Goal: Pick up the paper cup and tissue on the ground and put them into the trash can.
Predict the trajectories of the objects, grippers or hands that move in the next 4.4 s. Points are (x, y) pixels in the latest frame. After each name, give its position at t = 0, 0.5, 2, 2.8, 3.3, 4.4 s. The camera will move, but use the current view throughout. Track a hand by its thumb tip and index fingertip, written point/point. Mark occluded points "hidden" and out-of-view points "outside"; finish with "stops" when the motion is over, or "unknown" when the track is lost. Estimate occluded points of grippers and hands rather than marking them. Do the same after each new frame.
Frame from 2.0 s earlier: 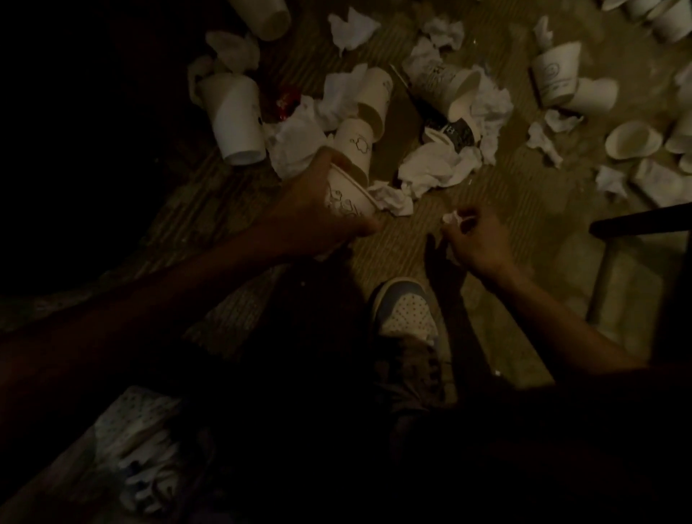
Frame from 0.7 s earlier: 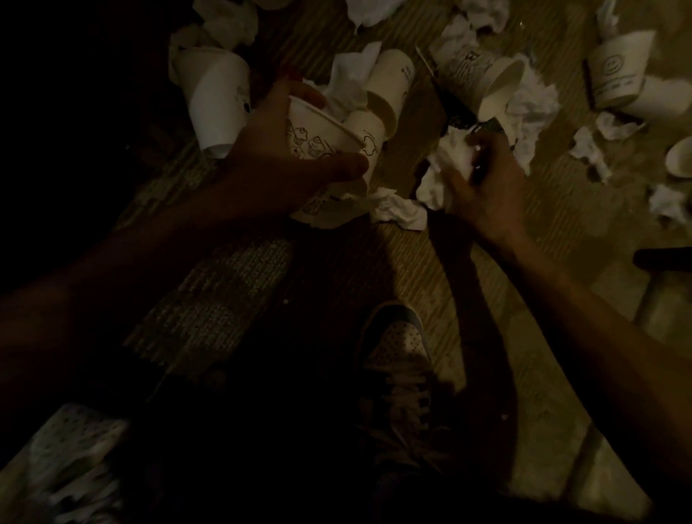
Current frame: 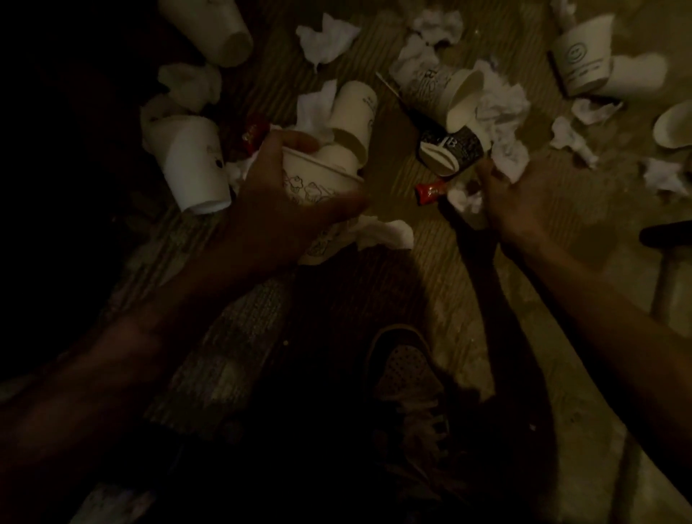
doodle-patterned paper cup: (317, 192) (314, 189) (175, 212) (147, 245) (176, 241) hidden
wad of crumpled white tissues: (467, 201) (454, 222) (402, 237) (274, 183) (300, 188) hidden
left hand: (369, 204)/(317, 147) (359, 194)/(319, 136) (219, 198)/(161, 148) (185, 235)/(128, 193) (207, 233)/(155, 190) unknown
right hand: (488, 160)/(494, 157) (435, 227)/(452, 223) (380, 256)/(405, 263) (240, 192)/(260, 139) (272, 161)/(289, 158) unknown

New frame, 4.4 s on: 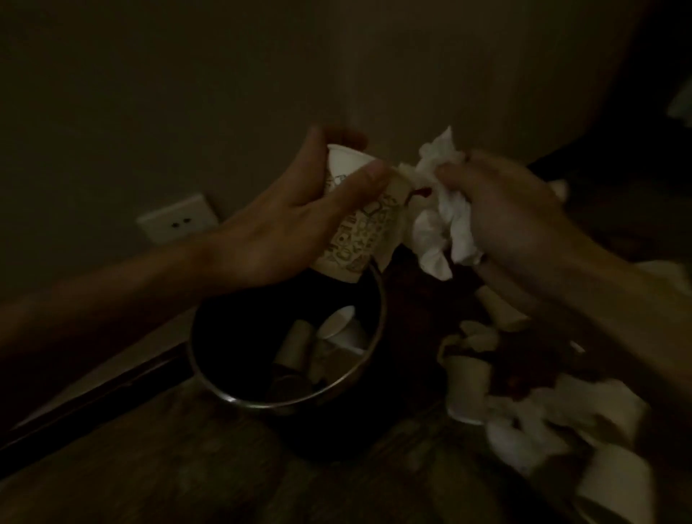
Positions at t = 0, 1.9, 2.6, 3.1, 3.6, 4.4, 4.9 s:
doodle-patterned paper cup: (357, 216) (302, 369) stops
wad of crumpled white tissues: (438, 207) (340, 326) stops
white paper cup with cloud drawing: hidden (642, 502) outside outside outside outside (669, 417)
bunch of white tissues: hidden (569, 400) (570, 397) (541, 398) (577, 396) (566, 423) (544, 390)
left hand: (385, 156)/(376, 140) (558, 416)/(556, 406) (580, 412)/(568, 416) (514, 370)/(517, 376) (602, 393)/(584, 377) (569, 399)/(554, 417) (577, 392)/(552, 391)
right hand: (438, 161)/(420, 166) (613, 459)/(608, 482) (662, 343)/(665, 330) (656, 389)/outside (653, 400)/outside (648, 405)/outside (616, 411)/(670, 363)

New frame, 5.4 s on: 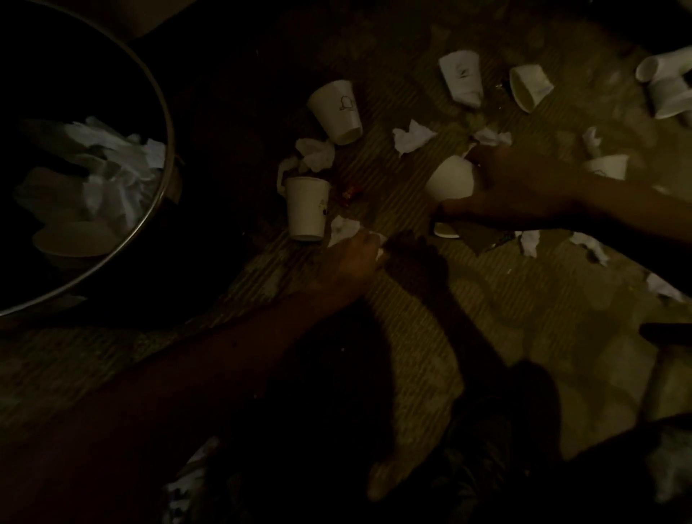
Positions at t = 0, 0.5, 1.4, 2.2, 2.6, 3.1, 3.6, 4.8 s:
white paper cup with cloud drawing: (461, 197) (472, 176) (465, 180) (448, 171) (459, 159) outside (68, 12) (13, 202)
bunch of white tissues: (378, 251) (368, 241) hidden (336, 164) (382, 123) outside outside (104, 154)
left hand: (374, 248)/(370, 244) (363, 246)/(359, 226) (373, 243)/(362, 233) (347, 170)/(331, 161) (392, 121)/(388, 140) outside outside (385, 163)/(379, 157)
right hand: (429, 209)/(464, 161) (436, 189)/(470, 151) (443, 189)/(469, 137) (428, 178)/(437, 120) (438, 161)/(479, 99) outside outside (386, 202)/(383, 208)

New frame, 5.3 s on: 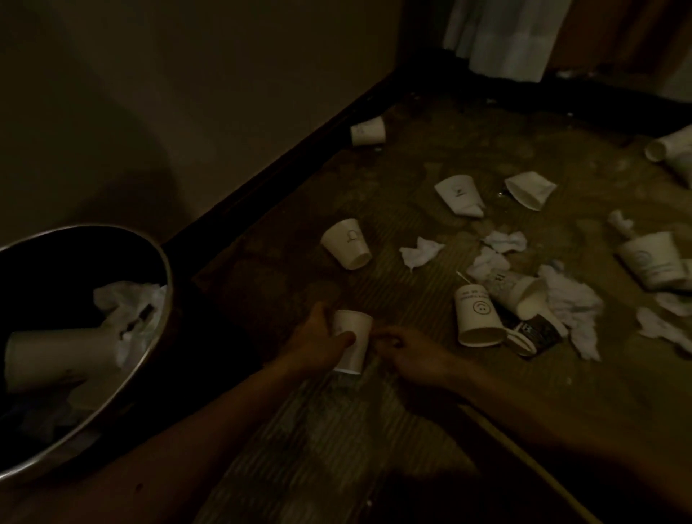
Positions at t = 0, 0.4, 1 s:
white paper cup with koala drawing: (351, 340) (364, 341) (505, 330)
left hand: (353, 333)/(331, 301) (369, 349)/(343, 316) (486, 336)/(504, 301)
right hand: (378, 346)/(370, 336) (385, 341)/(377, 338) (491, 307)/(485, 311)

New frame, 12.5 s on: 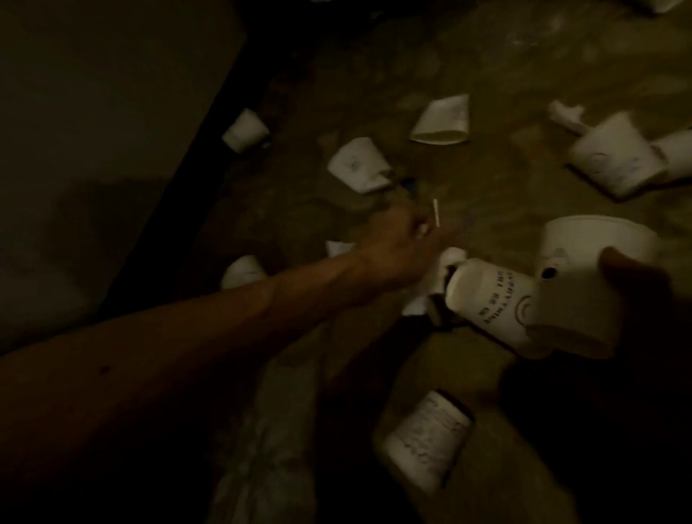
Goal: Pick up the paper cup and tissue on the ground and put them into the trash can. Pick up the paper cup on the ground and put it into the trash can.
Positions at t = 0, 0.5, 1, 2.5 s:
paper cup with printed lettering: (429, 441) hidden hidden (431, 460)
large crumpled white tissues: (435, 279) outside outside hidden
left hand: (452, 225)/(438, 247) outside outside (420, 409)/(418, 407)

